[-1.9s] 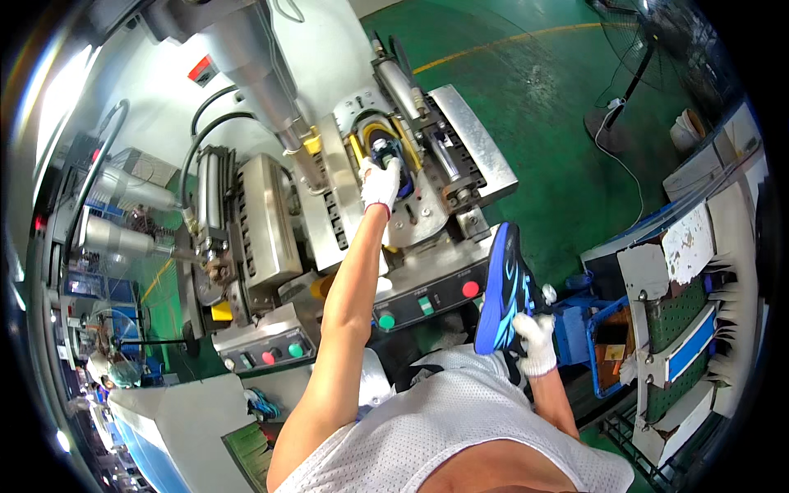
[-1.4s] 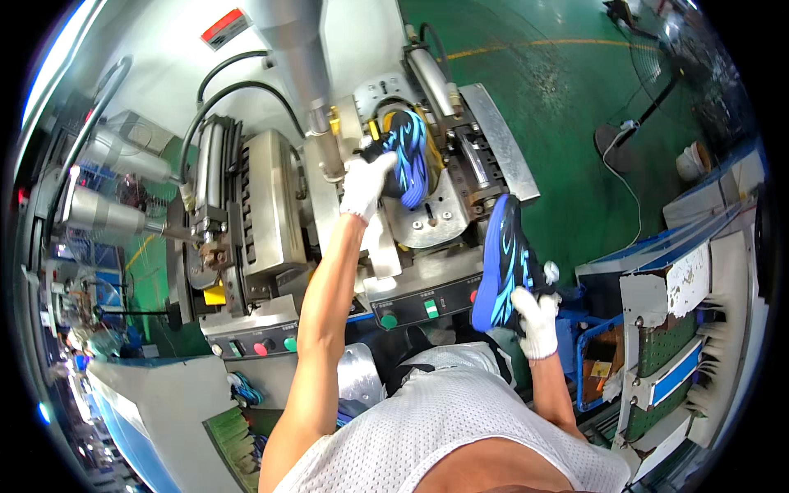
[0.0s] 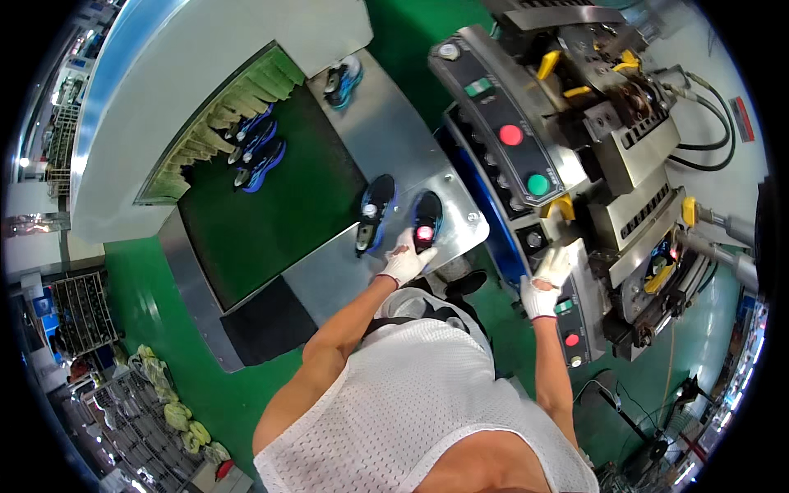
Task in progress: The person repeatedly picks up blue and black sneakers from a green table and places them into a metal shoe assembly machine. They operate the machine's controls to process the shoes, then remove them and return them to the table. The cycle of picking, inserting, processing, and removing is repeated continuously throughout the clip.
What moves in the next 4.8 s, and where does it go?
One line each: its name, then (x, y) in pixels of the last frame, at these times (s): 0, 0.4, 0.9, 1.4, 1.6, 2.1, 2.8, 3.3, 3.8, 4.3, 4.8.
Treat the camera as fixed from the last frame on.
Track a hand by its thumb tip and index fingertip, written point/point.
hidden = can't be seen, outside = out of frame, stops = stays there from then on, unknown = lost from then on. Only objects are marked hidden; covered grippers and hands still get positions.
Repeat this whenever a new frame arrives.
blue and black sneaker: (427, 222) (433, 227) (457, 259) (495, 446) outside outside hidden hidden hidden hidden hidden
blue and black sneaker: (375, 214) (383, 210) (440, 233) (521, 422) (530, 487) outside outside outside outside outside hidden
blue and black sneaker: (260, 165) (260, 165) (260, 165) hidden hidden hidden (264, 176) (276, 178) (405, 221) (588, 255) (621, 233)
left hand: (427, 251)/(408, 228) (388, 237)/(367, 212) (429, 255)/(427, 227) (500, 408)/(521, 383) (513, 470)/(534, 461) (508, 474)/(522, 471) (299, 165)/(291, 159) (279, 182)/(269, 173) (380, 237)/(390, 199) (510, 167)/(527, 142) (571, 81)/(579, 68)
right hand: (527, 277)/(554, 248) (420, 261)/(421, 246) (453, 263)/(458, 267) (480, 447)/(475, 448) outside outside (486, 334)/(498, 327) (475, 315)/(490, 309) (429, 237)/(422, 244) (580, 289)/(573, 238) (607, 274)/(597, 225)

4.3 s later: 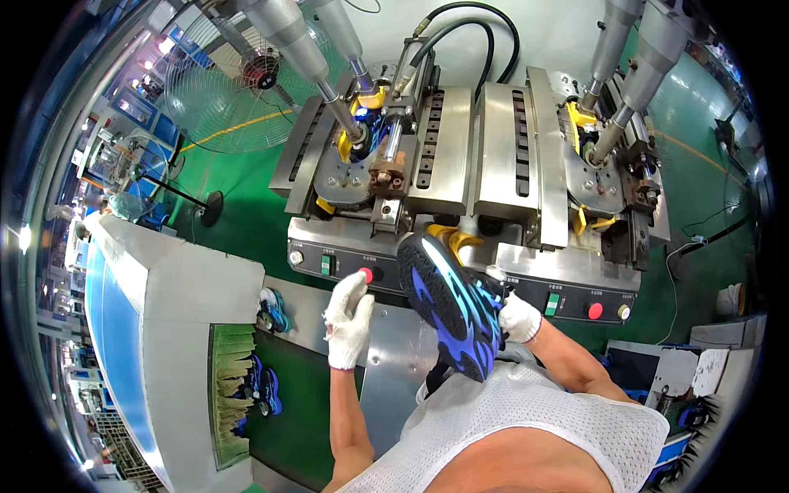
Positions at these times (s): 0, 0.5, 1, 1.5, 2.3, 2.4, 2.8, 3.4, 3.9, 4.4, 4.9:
blue and black sneaker: (454, 304) (458, 268) (484, 261) (367, 177) (395, 144) (392, 132) (347, 174) hidden hidden hidden hidden
blue and black sneaker: (367, 129) (367, 129) (377, 141) (310, 238) (362, 376) (362, 376) (366, 366) (372, 376) stops
blue and black sneaker: (240, 428) (240, 428) (240, 428) (240, 428) (240, 428) (240, 428) (240, 428) (240, 428) (249, 427) (286, 433) (382, 347)
left hand: (369, 299)/(360, 275) (364, 170)/(359, 153) (379, 133)/(365, 126) (319, 254)/(302, 240) (385, 390)/(352, 392) (384, 387)/(360, 387) (389, 374)/(371, 376) (274, 423)/(265, 425) (248, 434)/(249, 437) (296, 437)/(293, 438) (431, 363)/(426, 350)
right hand: (486, 320)/(456, 287) (491, 289)/(457, 260) (501, 289)/(492, 261) (386, 176)/(387, 171) (389, 142)/(388, 138) (378, 131)/(380, 132) (387, 262)/(377, 225) (476, 320)/(467, 287) (526, 344)/(536, 323) (428, 380)/(427, 356) (417, 366)/(408, 339)

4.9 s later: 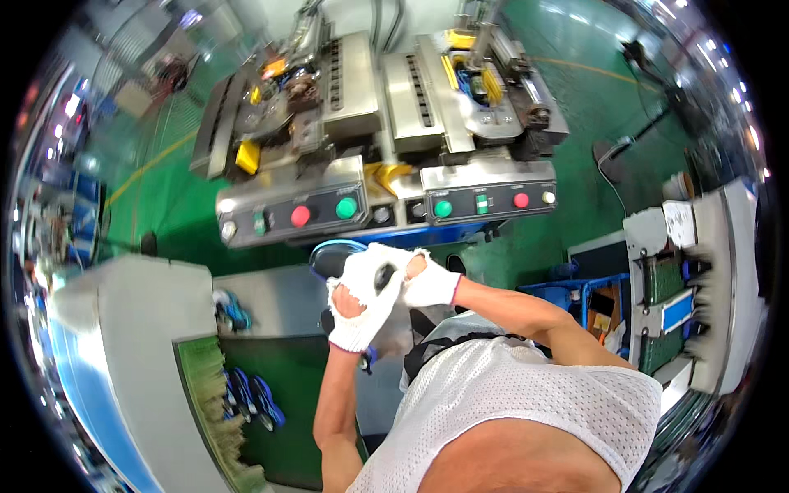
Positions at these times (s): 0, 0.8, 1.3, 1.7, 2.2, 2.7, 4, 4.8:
blue and black sneaker: (473, 84) (460, 98) (467, 113) (374, 295) (369, 310) (367, 316) (364, 293) (378, 296)
blue and black sneaker: (351, 345) (351, 345) (351, 345) (351, 345) (351, 345) (351, 345) (351, 345) (348, 316)
blue and black sneaker: (341, 260) (576, 184) (521, 96) (470, 84) (478, 95) (482, 96) (472, 87) hidden
left hand: (399, 278)/(389, 263) (469, 95)/(446, 86) (458, 125)/(443, 109) (374, 309)/(348, 302) (377, 324)/(351, 329) (376, 331)/(353, 335) (384, 298)/(358, 303) (364, 325)/(350, 332)
right hand: (386, 291)/(368, 264) (576, 218)/(571, 211) (524, 115)/(523, 114) (463, 90)/(475, 90) (452, 59)/(451, 57) (457, 53)/(455, 48) (446, 211)/(428, 181) (382, 306)/(396, 301)

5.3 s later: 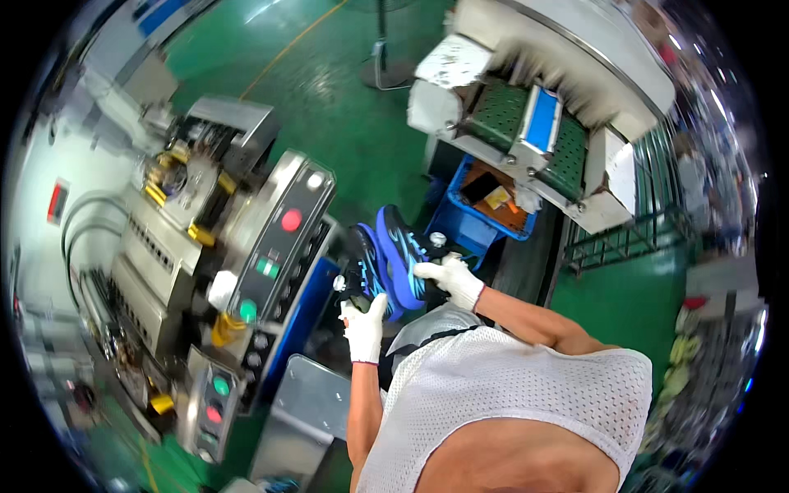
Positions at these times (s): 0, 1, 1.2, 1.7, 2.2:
blue and black sneaker: (406, 256) (586, 134) (586, 134) hidden hidden
blue and black sneaker: (369, 270) (524, 86) (524, 86) hidden hidden
blue and black sneaker: outside outside outside (368, 491) (356, 455)
left hand: (387, 295)/(355, 284) (428, 227)/(418, 221) (333, 374)/(335, 379) outside (363, 461)/(366, 470)
right hand: (415, 269)/(417, 265) (473, 159)/(472, 144) (412, 244)/(404, 231) (379, 268)/(376, 256) (345, 387)/(339, 376)

